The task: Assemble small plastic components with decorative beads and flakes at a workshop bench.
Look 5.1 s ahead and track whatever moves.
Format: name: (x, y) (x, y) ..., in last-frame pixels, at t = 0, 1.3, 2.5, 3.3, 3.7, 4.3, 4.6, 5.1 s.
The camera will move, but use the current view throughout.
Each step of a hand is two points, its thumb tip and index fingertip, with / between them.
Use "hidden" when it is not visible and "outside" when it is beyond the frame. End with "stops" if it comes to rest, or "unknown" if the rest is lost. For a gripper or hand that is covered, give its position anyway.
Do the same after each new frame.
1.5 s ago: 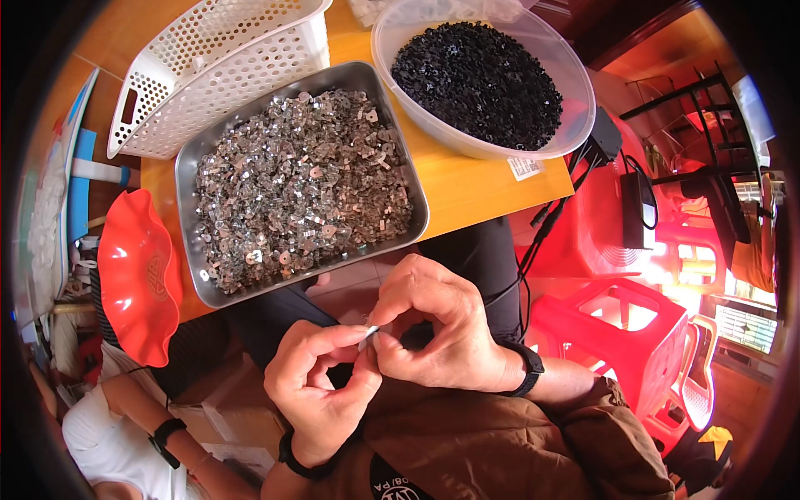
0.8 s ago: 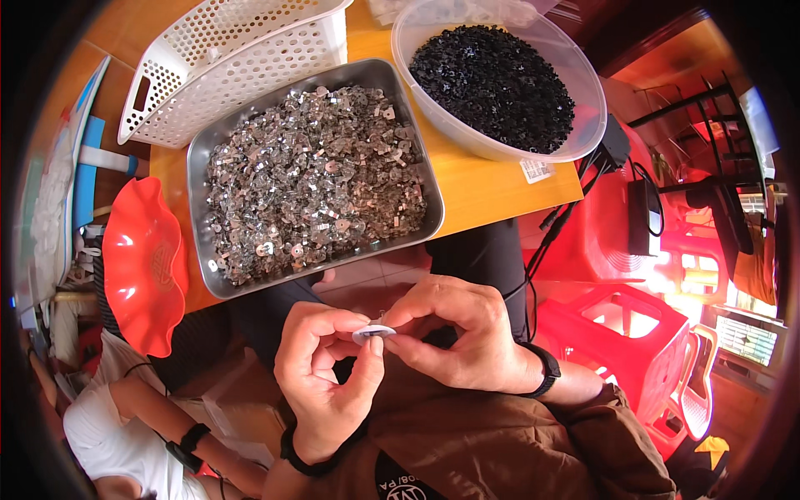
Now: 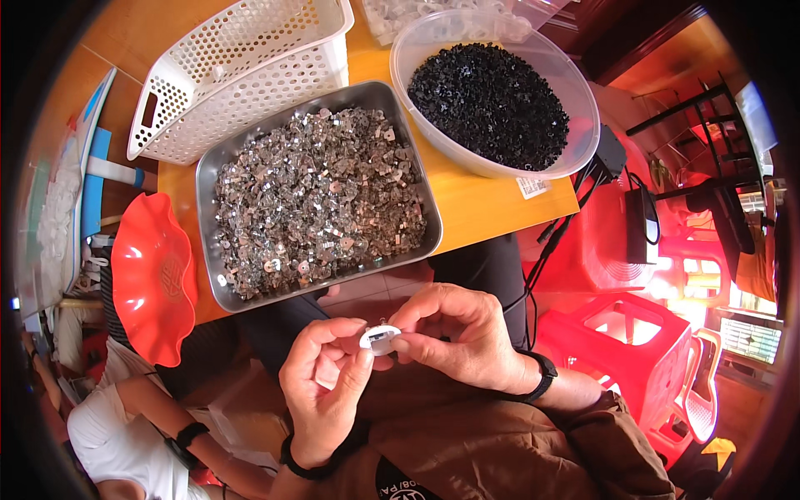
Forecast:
white round plastic housing: hidden hidden hidden hidden (202, 53) (353, 362) (330, 351) (349, 344)
left hand: (372, 351)/(359, 325) (334, 343)/(325, 323) (322, 334)/(320, 322) (327, 326)/(323, 313) (325, 347)/(319, 328) (345, 375)/(322, 338) (318, 355)/(302, 342) (344, 362)/(334, 321)
right hand: (402, 344)/(397, 327) (442, 44)/(430, 15) (313, 58)/(294, 48) (337, 45)/(333, 45) (222, 43)/(222, 40) (370, 357)/(331, 348) (367, 351)/(345, 329) (373, 339)/(358, 326)

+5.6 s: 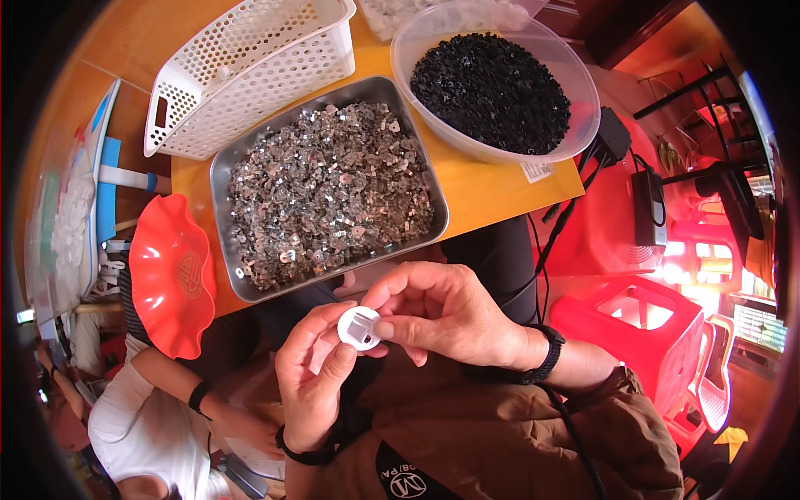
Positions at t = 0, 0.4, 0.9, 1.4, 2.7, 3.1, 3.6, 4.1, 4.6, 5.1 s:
white round plastic housing: (360, 327) (362, 328) (370, 332) (364, 340) (337, 331) (345, 320) (355, 329) (368, 338) (379, 346) (379, 340)
small metal contact clip: hidden hidden hidden hidden hidden hidden (375, 315) (366, 345) (374, 355) hidden
left hand: (350, 343)/(351, 302) (348, 342)/(345, 298) (357, 342)/(356, 301) (353, 344)/(353, 311) (310, 333)/(326, 306) (326, 332)/(332, 295) (341, 346)/(348, 304) (354, 350)/(365, 316) (360, 357)/(376, 324) (371, 354)/(375, 320)
right hand: (380, 326)/(369, 316) (382, 348)/(376, 308) (393, 345)/(370, 311) (388, 347)/(359, 318) (388, 223)/(386, 219) (396, 223)/(391, 218) (396, 306)/(386, 296) (389, 348)/(378, 336) (402, 351)/(375, 339) (402, 348)/(389, 335)

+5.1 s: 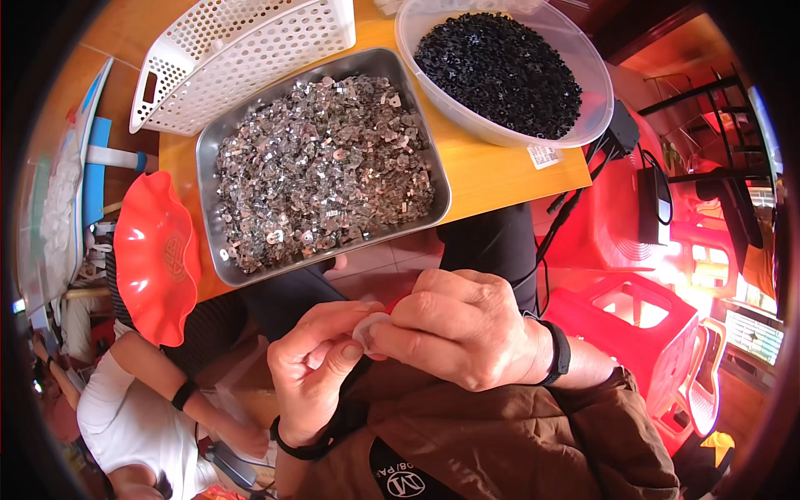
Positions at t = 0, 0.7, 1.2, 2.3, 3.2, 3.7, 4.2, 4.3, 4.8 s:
white round plastic housing: (371, 332) (367, 319) (366, 320) (366, 318) (352, 323) (369, 301) (372, 306) (370, 302) (354, 311)
left hand: (363, 348)/(368, 310) (364, 340)/(358, 303) (362, 344)/(352, 306) (363, 339)/(354, 303) (350, 322)/(346, 310) (356, 322)/(350, 276) (366, 326)/(361, 281) (360, 323)/(355, 278) (337, 315)/(340, 282)
right hand: (396, 341)/(383, 328) (396, 324)/(376, 323) (382, 323)/(390, 296) (375, 316)/(377, 299) (374, 331)/(378, 315) (385, 305)/(389, 286) (377, 307)/(389, 290) (375, 310)/(384, 288) (430, 274)/(440, 244)

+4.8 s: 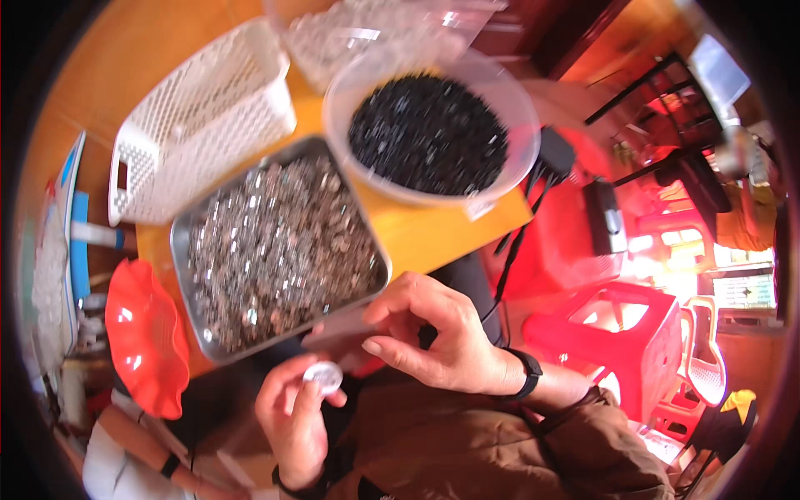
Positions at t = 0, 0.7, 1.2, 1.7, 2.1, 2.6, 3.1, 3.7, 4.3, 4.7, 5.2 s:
small black plastic piece: hidden hidden hidden (338, 373) (341, 385) (343, 393) (338, 385) (339, 388) (343, 389) (334, 388) (345, 383)
left hand: (309, 383)/(307, 354) (309, 383)/(308, 361) (300, 388)/(295, 356) (327, 387)/(330, 380) (334, 388)/(332, 380) (335, 390)/(337, 381) (334, 387)/(329, 377) (334, 388)/(329, 381) (342, 395)/(341, 378) (334, 391)/(328, 379) (337, 386)/(331, 378)
right hand: (377, 340)/(379, 316) (429, 139)/(424, 133) (419, 172)/(416, 161) (349, 375)/(343, 364) (354, 386)/(345, 375) (354, 388)/(347, 382) (357, 383)/(348, 374) (350, 390)/(346, 377) (360, 389)/(357, 385) (356, 386)/(351, 378) (354, 384)/(349, 376)

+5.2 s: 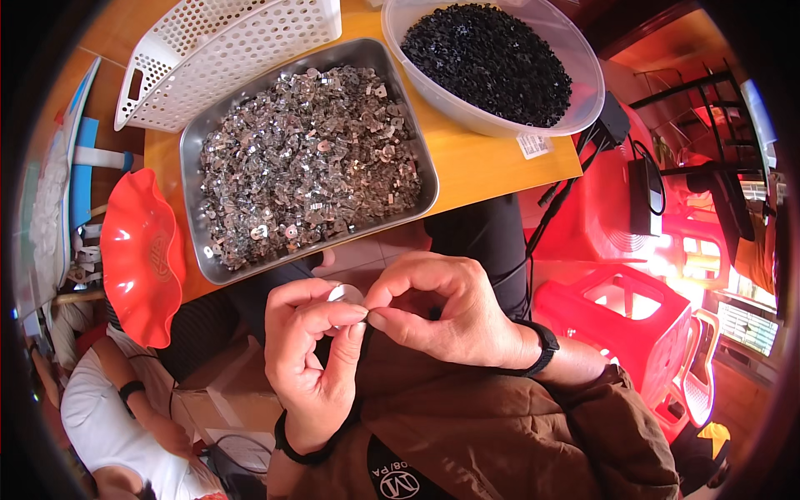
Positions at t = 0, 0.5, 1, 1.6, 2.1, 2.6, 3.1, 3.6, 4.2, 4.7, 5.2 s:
white round plastic housing: (345, 296) (354, 300) (357, 314) (360, 320) (372, 316) (376, 318) (377, 316) (367, 299) (374, 301) stops
small black plastic piece: (366, 317) (363, 320) (365, 315) (371, 311) (380, 307) (384, 310) (383, 307) (364, 301) hidden hidden (371, 298)
left hand: (355, 321)/(351, 309) (360, 324)/(356, 311) (365, 326)/(356, 306) (361, 339)/(343, 301) (375, 337)/(358, 306) (380, 338)/(363, 299) (382, 334)/(368, 299) (360, 313)/(344, 295) (365, 315)/(347, 306) (368, 319)/(349, 309) (376, 316)/(360, 299)
right hand: (378, 320)/(373, 309) (380, 318)/(379, 315) (383, 317)/(383, 311) (395, 313)/(395, 308) (398, 310)/(404, 305) (410, 308)/(412, 303) (404, 319)/(420, 308) (386, 307)/(387, 279) (389, 311)/(392, 287) (389, 313)/(402, 300) (387, 301)/(392, 283)

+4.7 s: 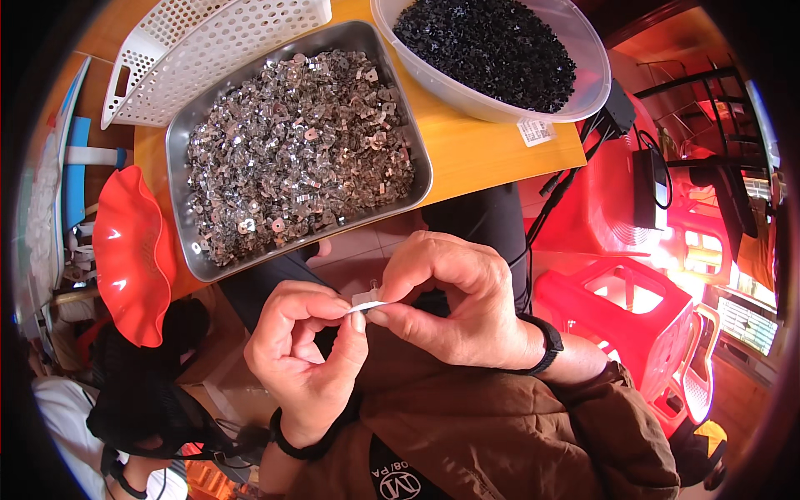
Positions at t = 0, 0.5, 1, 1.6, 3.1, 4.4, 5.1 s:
white round plastic housing: (366, 302) (365, 297) (367, 300) (349, 294) (356, 301) hidden hidden
left hand: (359, 316)/(337, 307) (367, 312)/(349, 295) (365, 315)/(349, 297) (348, 304)/(334, 288) (351, 314)/(338, 291) (283, 314)/(275, 291) (288, 322)/(286, 312)
right hand: (379, 310)/(393, 297) (378, 297)/(382, 279) (374, 304)/(379, 281) (379, 303)/(374, 282) (381, 303)/(372, 281) outside outside

